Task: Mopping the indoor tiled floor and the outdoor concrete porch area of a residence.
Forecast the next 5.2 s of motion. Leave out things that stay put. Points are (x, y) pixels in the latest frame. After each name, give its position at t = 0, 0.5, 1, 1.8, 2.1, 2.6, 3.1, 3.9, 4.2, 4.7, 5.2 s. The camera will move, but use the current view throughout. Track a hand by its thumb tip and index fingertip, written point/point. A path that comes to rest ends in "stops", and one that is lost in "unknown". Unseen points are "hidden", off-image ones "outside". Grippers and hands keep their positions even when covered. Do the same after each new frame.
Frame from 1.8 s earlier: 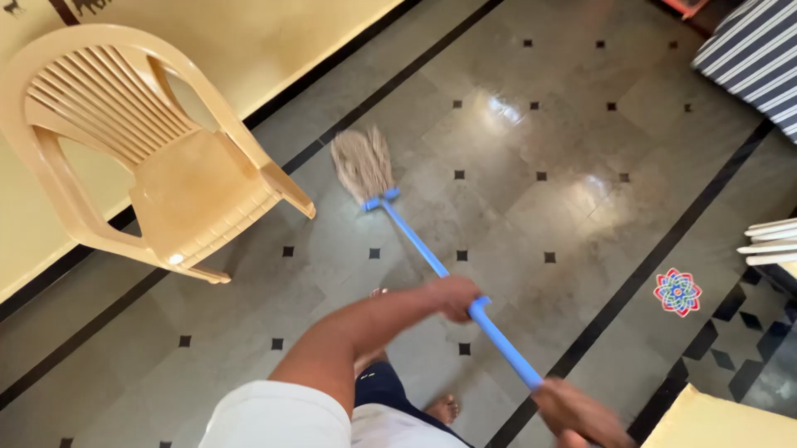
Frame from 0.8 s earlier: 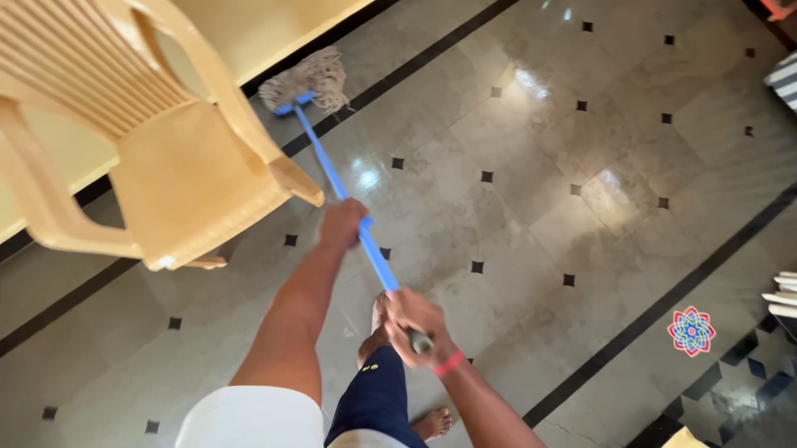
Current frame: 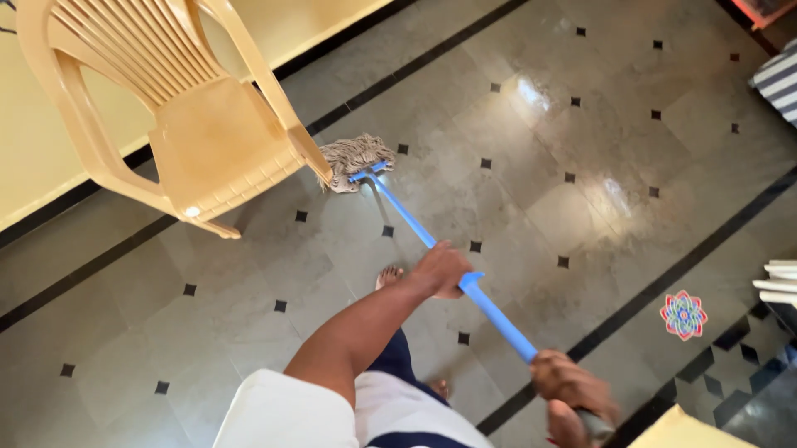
blue-handled string mop: (421, 233) (343, 105) (424, 257) outside outside (294, 409) outside outside outside outside outside
left hand: (455, 288)/(456, 286) (354, 161)/(360, 145) (438, 311)/(429, 303) outside outside (344, 404)/(340, 399) outside outside outside outside outside
right hand: (558, 407)/(560, 407) (381, 189)/(387, 188) outside outside outside outside outside outside outside outside outside

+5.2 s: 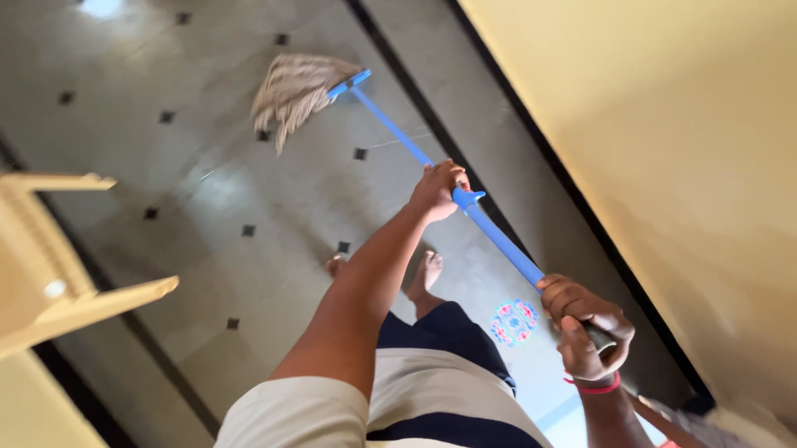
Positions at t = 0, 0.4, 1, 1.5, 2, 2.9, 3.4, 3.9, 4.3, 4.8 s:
blue-handled string mop: (417, 153) (491, 138) (213, 308) (261, 336) (567, 259) outside (395, 426) (660, 387) outside outside
left hand: (464, 191)/(463, 187) (544, 179)/(537, 175) (305, 261)/(296, 264) (346, 287)/(332, 290) (571, 279)/(571, 274) (337, 379)/(332, 392) (443, 364)/(435, 367) (648, 380)/(641, 371) (564, 391)/(549, 382) outside
right hand: (564, 319)/(562, 326) (707, 293)/(701, 308) (376, 371)/(389, 357) outside outside outside outside outside outside outside

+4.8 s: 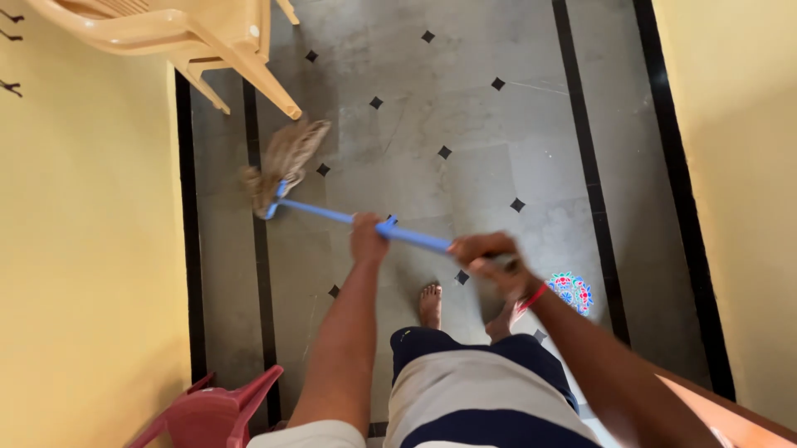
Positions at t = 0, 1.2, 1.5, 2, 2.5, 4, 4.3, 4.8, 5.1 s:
blue-handled string mop: (344, 218) (764, 312) (687, 286) (342, 247) (273, 210) (177, 137) (187, 147) (128, 167) (157, 187)
left hand: (384, 223)/(379, 222) (732, 349)/(733, 345) (707, 318)/(694, 311) (403, 249)/(398, 236) (344, 220)/(342, 215) (273, 173)/(259, 147) (290, 165)/(286, 163) (230, 181)/(220, 178) (247, 197)/(242, 197)
right hand: (474, 267)/(469, 267) outside outside (485, 329)/(486, 327) (366, 265)/(374, 272) (216, 188)/(248, 210) (258, 199)/(301, 219) (157, 199)/(189, 206) (198, 240)/(213, 248)

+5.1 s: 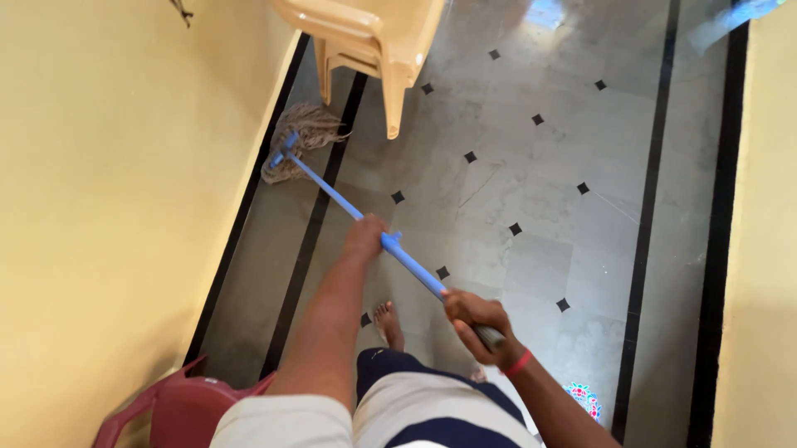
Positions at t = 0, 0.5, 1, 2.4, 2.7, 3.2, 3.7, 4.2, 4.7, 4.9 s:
blue-handled string mop: (349, 208) (618, 341) outside (424, 387) outside outside outside (407, 422) outside outside
left hand: (386, 230)/(381, 229) (602, 371)/(600, 368) outside (439, 372)/(420, 340) outside/(572, 427) outside outside (420, 394)/(411, 374) outside/(499, 423) outside
right hand: (458, 323)/(467, 335) outside outside outside outside outside outside outside outside outside

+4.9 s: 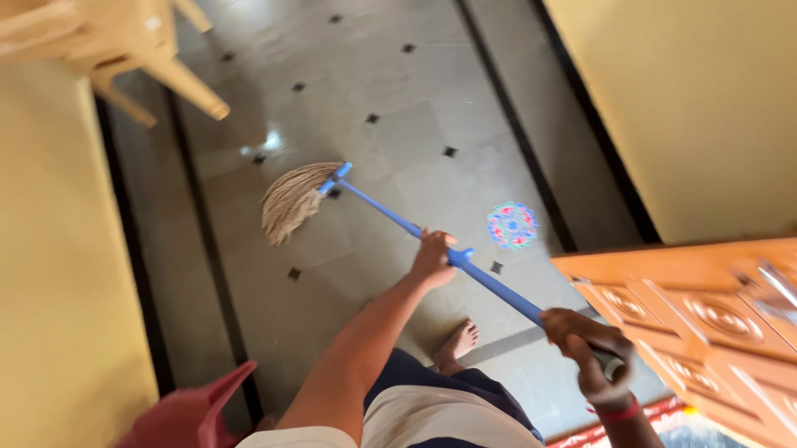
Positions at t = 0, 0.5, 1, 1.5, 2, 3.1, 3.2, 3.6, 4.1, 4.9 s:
blue-handled string mop: (407, 225) (664, 259) (514, 224) (209, 301) (307, 273) (549, 283) (477, 293) (240, 387) (286, 375) (720, 359)
left hand: (463, 257)/(453, 242) (655, 328)/(639, 303) (569, 256)/(560, 244) (276, 291)/(267, 283) (367, 286)/(363, 274) (603, 307)/(595, 295) (546, 306)/(538, 294) (319, 335)/(309, 333) (355, 347)/(335, 334) (700, 397)/(691, 380)
right hand: (572, 335)/(567, 353) outside outside/(793, 368) (306, 292)/(303, 294) (446, 336)/(435, 335) outside outside (354, 432)/(376, 410) (425, 434)/(430, 445) outside

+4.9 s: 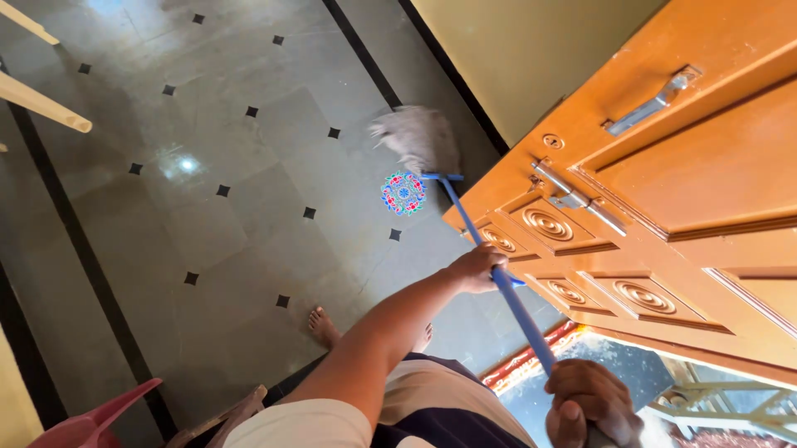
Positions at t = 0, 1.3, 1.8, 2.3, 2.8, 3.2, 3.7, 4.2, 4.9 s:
blue-handled string mop: (473, 231) (22, 343) outside outside (105, 288) (303, 277) (409, 296) (418, 274) (351, 288)
orange carved wooden door: (648, 212) (648, 212) (648, 212) (648, 212) (648, 212) (648, 212) (785, 206) (690, 188) (690, 188)
left hand: (505, 284)/(499, 272) (139, 314)/(137, 311) (84, 256)/(68, 268) (91, 262)/(50, 259) (195, 275)/(185, 263) (312, 217)/(314, 210) (707, 150)/(677, 107) (477, 164)/(477, 159) (384, 282)/(368, 262)
right hand: (577, 394)/(564, 401) (85, 344)/(99, 343) outside/(13, 222) outside (180, 270)/(211, 272) (407, 260)/(425, 272) (500, 302)/(490, 288) (517, 267)/(525, 278) (496, 321)/(509, 322)

